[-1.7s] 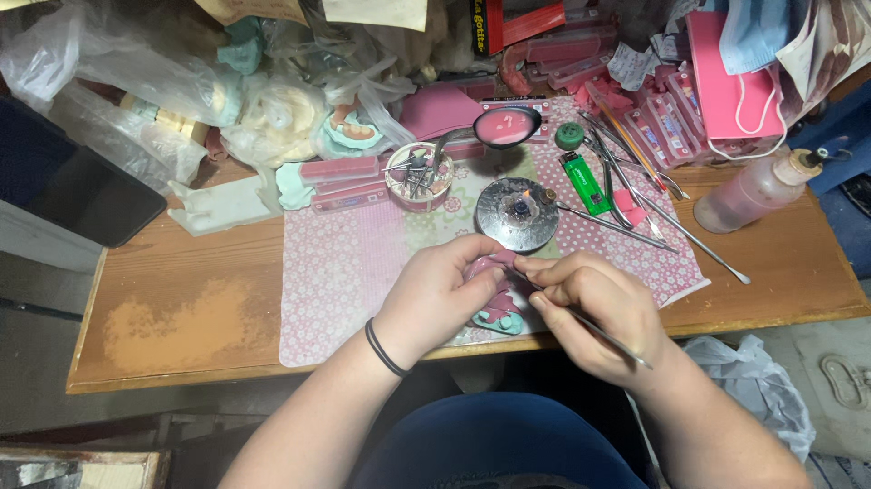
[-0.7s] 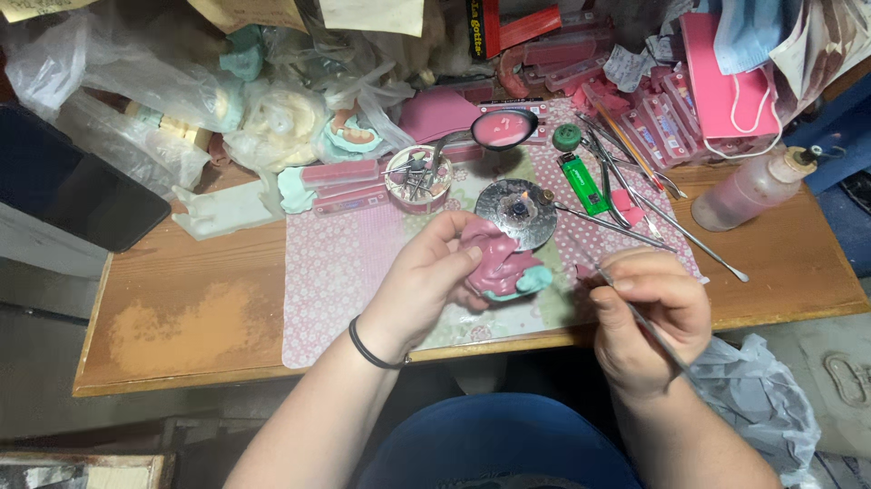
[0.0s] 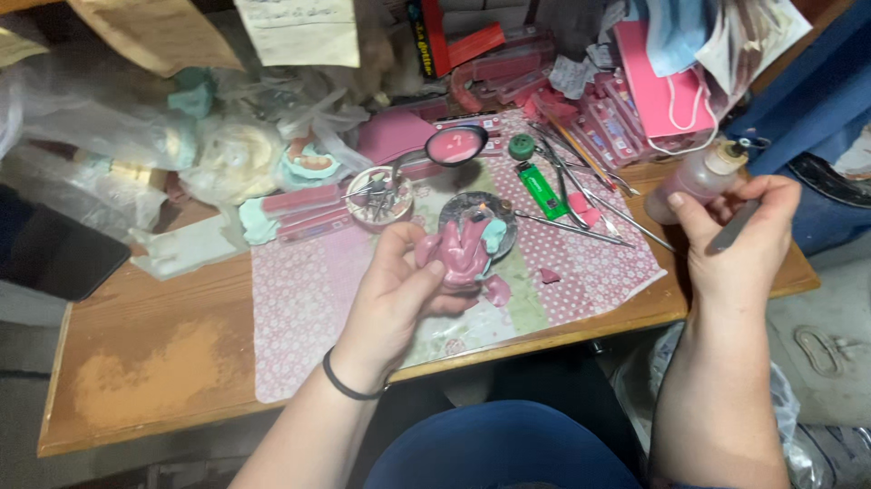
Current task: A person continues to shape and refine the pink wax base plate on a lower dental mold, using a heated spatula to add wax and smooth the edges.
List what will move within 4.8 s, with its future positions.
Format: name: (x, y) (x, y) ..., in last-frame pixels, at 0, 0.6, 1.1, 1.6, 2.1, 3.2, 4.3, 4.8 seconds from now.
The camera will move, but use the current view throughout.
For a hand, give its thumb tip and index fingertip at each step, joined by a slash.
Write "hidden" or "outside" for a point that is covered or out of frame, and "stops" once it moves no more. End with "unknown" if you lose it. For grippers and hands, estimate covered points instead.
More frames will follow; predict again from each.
teal lower dental mold with pink wax: (465, 250) (433, 227) (437, 227) (436, 227) (454, 242) stops
metal scalpel: (735, 225) (549, 317) (540, 319) (587, 327) (735, 229) (531, 297) (526, 301) (520, 309)
plastic alcohol torch bottle: (697, 181) (492, 290) (480, 288) (530, 277) (708, 187) (701, 190) stops
left hand: (442, 264)/(428, 245) (385, 251)/(405, 237) (356, 260)/(410, 239) (425, 263)/(404, 240) (432, 257)/(423, 239) (421, 246)/(420, 227) (424, 254)/(425, 234) (426, 254)/(422, 232)
right hand: (675, 194)/(744, 193) (483, 325)/(541, 296) (472, 310)/(527, 302) (522, 308)/(581, 287) (691, 202)/(753, 202) (482, 281)/(486, 261) (464, 269)/(486, 283) (461, 274)/(485, 292)

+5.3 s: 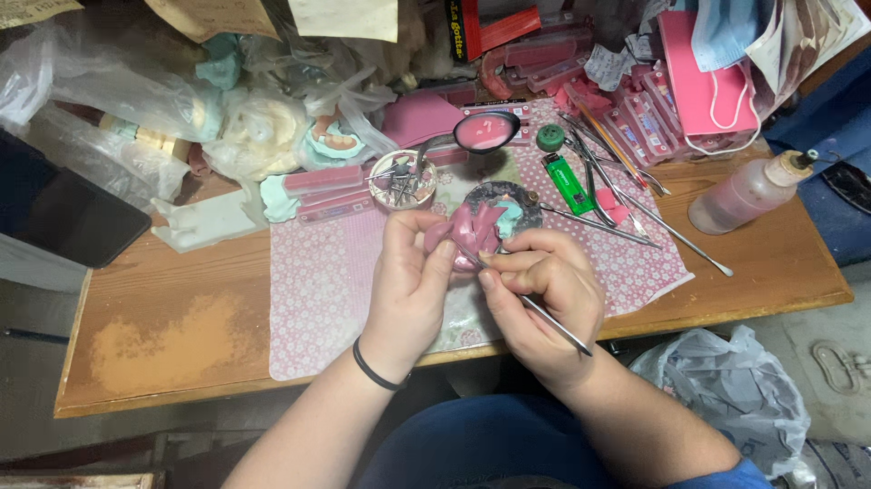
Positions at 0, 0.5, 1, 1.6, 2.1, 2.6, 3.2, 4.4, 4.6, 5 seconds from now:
teal lower dental mold with pink wax: (475, 232) (474, 232) (475, 231) (481, 235) (485, 240) (487, 270) (498, 303) (495, 271) (505, 279) (512, 285)
metal scalpel: (538, 310) (534, 308) (542, 309) (550, 311) (562, 309) (659, 283) (566, 297) (616, 315) (576, 312) (582, 307)
large pink wax offcut: hidden hidden hidden hidden hidden hidden (497, 269) (621, 269) (643, 268) (643, 268)
left hand: (449, 244)/(444, 220) (448, 241)/(443, 219) (451, 244)/(444, 221) (449, 249)/(444, 228) (454, 253)/(452, 231) (463, 253)/(471, 231) (502, 280)/(510, 258) (472, 270)/(468, 240) (478, 289)/(470, 255) (486, 301)/(485, 265)
right hand: (482, 266)/(506, 289) (481, 275)/(501, 291) (487, 279)/(507, 290) (493, 290)/(511, 299) (503, 294)/(523, 302) (611, 230)/(573, 222) (504, 289)/(543, 277) (568, 292)/(609, 287) (513, 289)/(555, 276) (526, 287)/(570, 280)

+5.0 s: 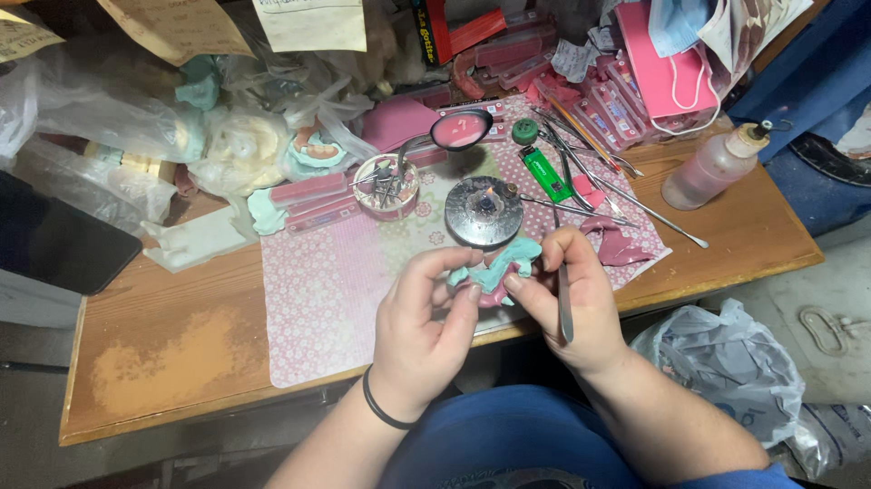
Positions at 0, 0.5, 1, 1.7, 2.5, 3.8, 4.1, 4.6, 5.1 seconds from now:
teal lower dental mold with pink wax: (494, 273) (492, 275) (491, 282) (492, 272) (504, 267) (444, 226) (431, 230) stops
metal scalpel: (563, 288) (560, 293) (553, 297) (559, 278) (569, 279) (750, 211) (619, 287) (550, 305) (558, 299)
plastic alcohol torch bottle: (713, 167) (713, 167) (713, 167) (713, 167) (713, 167) (731, 171) (579, 251) (499, 286) (509, 278)
left hand: (470, 289)/(466, 255) (468, 272)/(465, 253) (459, 273)/(463, 275) (493, 309)/(490, 292) (510, 341)/(494, 276) (451, 246)/(439, 200) (424, 223)/(435, 201) (396, 215)/(429, 195) (404, 219)/(432, 195)
right hand: (509, 274)/(550, 264) (507, 284)/(547, 275) (493, 292)/(536, 279) (494, 274)/(531, 264) (508, 276)/(548, 265) (703, 182)/(771, 192) (561, 286)/(618, 258) (481, 311)/(541, 300) (491, 300)/(547, 292)

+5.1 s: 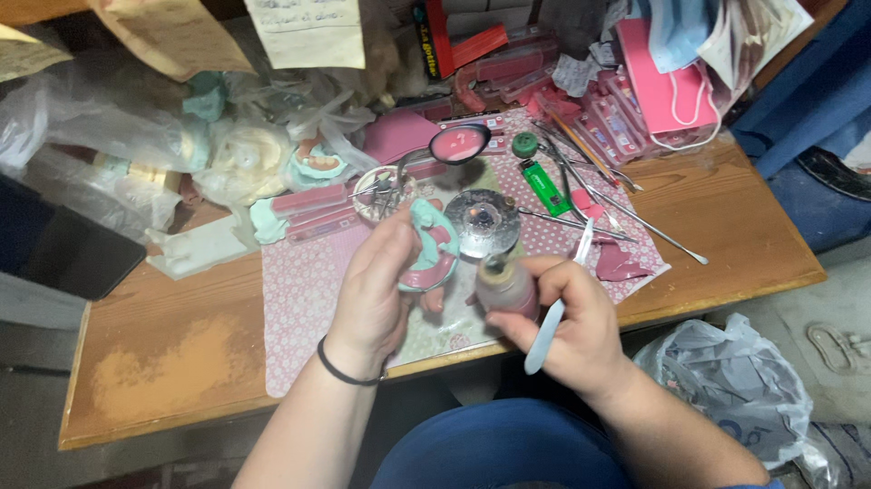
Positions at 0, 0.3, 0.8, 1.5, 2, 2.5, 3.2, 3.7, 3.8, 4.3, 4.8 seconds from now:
teal lower dental mold with pink wax: (430, 247) (442, 244) (447, 250) (454, 267) (413, 263) (410, 260) (413, 262) (410, 263) (407, 262) (396, 260) (395, 264)
metal scalpel: (555, 312) (718, 233) (667, 307) (532, 287) (534, 309) (507, 314) (516, 316) (515, 322) (513, 322) (505, 320) (535, 318)
plastic alcohol torch bottle: (506, 291) (706, 183) (714, 187) stops
left hand: (402, 231)/(432, 206) (451, 262)/(448, 215) (454, 268)/(449, 213) (471, 298)/(462, 228) (424, 269)/(408, 231) (422, 267)/(400, 231) (424, 271)/(408, 232) (420, 270)/(403, 229) (419, 268)/(399, 230) (410, 272)/(387, 233) (413, 273)/(376, 232)
right hand: (489, 313)/(544, 306) (663, 206)/(732, 213) (649, 249)/(665, 263) (479, 297)/(506, 261) (490, 298)/(487, 261) (451, 302)/(474, 298) (456, 304)/(482, 307) (453, 301)/(477, 307) (453, 301)/(477, 307) (460, 303)/(479, 305) (494, 296)/(518, 301)

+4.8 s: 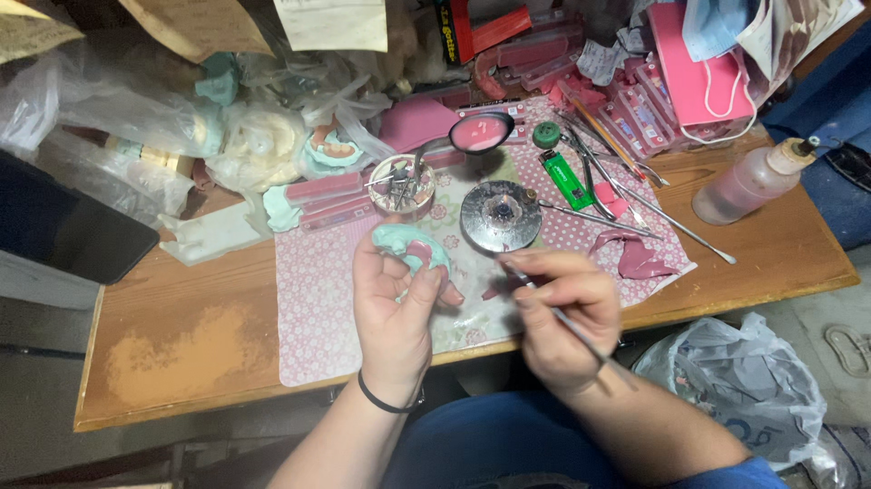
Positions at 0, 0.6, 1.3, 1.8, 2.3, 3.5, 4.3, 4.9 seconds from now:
teal lower dental mold with pink wax: (412, 255) (418, 274) (403, 272) (392, 271) stops
metal scalpel: (561, 316) (577, 360) (531, 287) (576, 315) (509, 352) (698, 346) (665, 278) (645, 268)
large pink wax offcut: (636, 257) (636, 257) (636, 257) (636, 257) (636, 257) (636, 257) (628, 262) (605, 260)
left hand: (432, 265)/(394, 222) (424, 295)/(432, 239) (463, 273)/(455, 271) (485, 299)/(492, 298) (469, 298)/(472, 309) (526, 335)/(529, 324) (619, 297)/(598, 274) (591, 278)/(582, 259)
right hand: (518, 292)/(543, 298) (520, 342)/(536, 341) (505, 260)/(519, 273) (546, 286)/(566, 313) (470, 359)/(489, 313) (674, 305)/(697, 310) (636, 258)/(657, 265) (600, 259)/(633, 262)

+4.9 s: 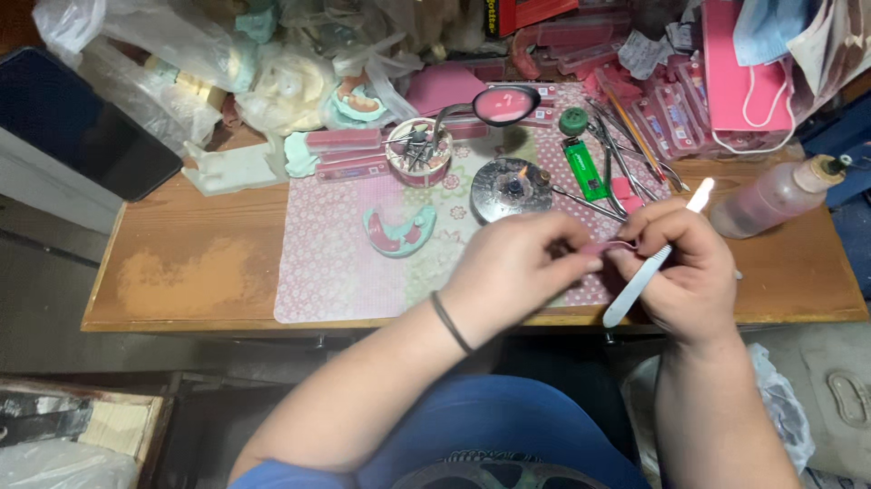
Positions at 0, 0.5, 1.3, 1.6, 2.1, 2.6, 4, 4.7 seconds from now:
metal scalpel: (651, 265) (645, 270) (657, 276) (655, 281) (596, 284) (572, 296) hidden hidden
large pink wax offcut: (611, 251) (587, 255) (591, 269) (588, 267) (567, 254) hidden hidden hidden
left hand: (593, 264)/(587, 244) (565, 271)/(563, 241) (552, 267)/(556, 264) (546, 246)/(556, 250) (545, 254)/(547, 250) (536, 265)/(540, 266) (528, 231)/(522, 202) (527, 221)/(508, 199)
right hand: (607, 249)/(639, 257) (603, 240)/(623, 237) (593, 248)/(628, 249) (592, 251)/(629, 253) (555, 252)/(587, 272) (533, 264)/(544, 298) (767, 366)/(758, 369) (573, 329)/(574, 333)

